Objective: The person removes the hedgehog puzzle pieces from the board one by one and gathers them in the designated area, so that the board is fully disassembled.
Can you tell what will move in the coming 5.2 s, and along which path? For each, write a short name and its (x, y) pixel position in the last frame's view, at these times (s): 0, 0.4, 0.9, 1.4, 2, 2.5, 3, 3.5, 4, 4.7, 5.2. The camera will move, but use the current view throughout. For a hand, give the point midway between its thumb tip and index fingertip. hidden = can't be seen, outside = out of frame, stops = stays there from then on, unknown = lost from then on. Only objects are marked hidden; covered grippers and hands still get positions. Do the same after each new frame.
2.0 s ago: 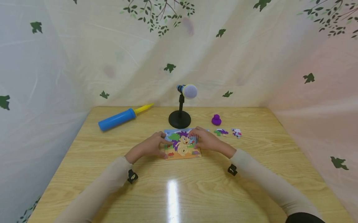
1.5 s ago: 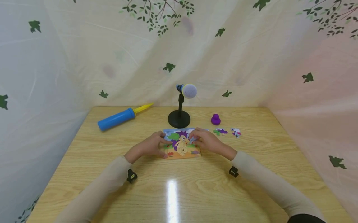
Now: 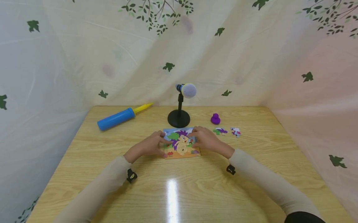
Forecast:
puzzle piece with hedgehog face and red flower: (190, 141) (191, 140) (214, 135) (234, 138) (238, 142) stops
right hand: (190, 142) (192, 139) (216, 135) (236, 139) (240, 143) (240, 145) (239, 144) (218, 136) (186, 140) (180, 142) (179, 143)

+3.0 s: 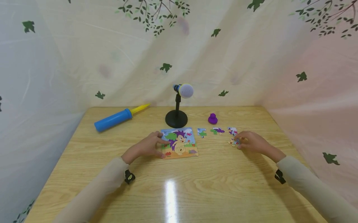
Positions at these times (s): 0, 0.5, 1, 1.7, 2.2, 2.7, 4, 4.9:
right hand: (236, 143) (215, 136) (183, 140) (177, 142) (177, 143) (177, 143) (178, 140) (182, 139)

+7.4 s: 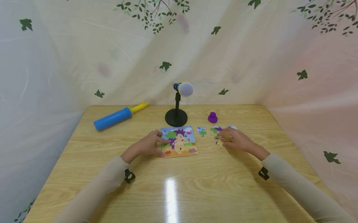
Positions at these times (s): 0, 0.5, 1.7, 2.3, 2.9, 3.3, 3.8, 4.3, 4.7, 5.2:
right hand: (220, 139) (196, 135) (172, 144) stops

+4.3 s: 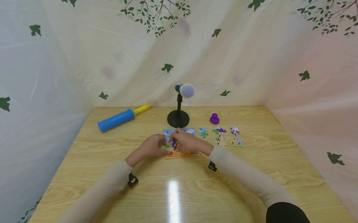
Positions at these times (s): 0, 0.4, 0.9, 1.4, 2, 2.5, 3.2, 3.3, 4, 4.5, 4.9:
puzzle piece with purple spines and tree trunk: (172, 142) (172, 142) (172, 142) (172, 143) (172, 143) (172, 142) (172, 142) (173, 142) (173, 140) (184, 135) (205, 134)
right hand: (173, 145) (173, 145) (173, 145) (173, 146) (173, 146) (173, 144) (173, 144) (172, 144) (173, 141) (183, 137) (202, 135)

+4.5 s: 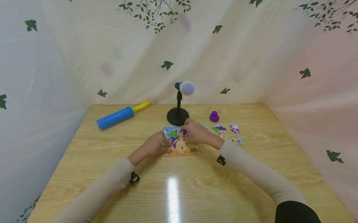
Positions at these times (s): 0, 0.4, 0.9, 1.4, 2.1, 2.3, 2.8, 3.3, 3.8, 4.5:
puzzle piece with purple spines and tree trunk: (183, 133) (204, 132) (209, 139) stops
right hand: (183, 135) (202, 133) (210, 142) (209, 142) (198, 141) (192, 145) (190, 148) stops

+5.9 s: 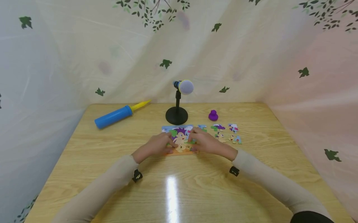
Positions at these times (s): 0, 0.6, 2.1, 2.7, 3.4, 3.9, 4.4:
puzzle corner piece with grass and gray rock: (192, 146) (202, 145) (239, 153) stops
right hand: (191, 146) (201, 143) (237, 146) (222, 140) (184, 147) stops

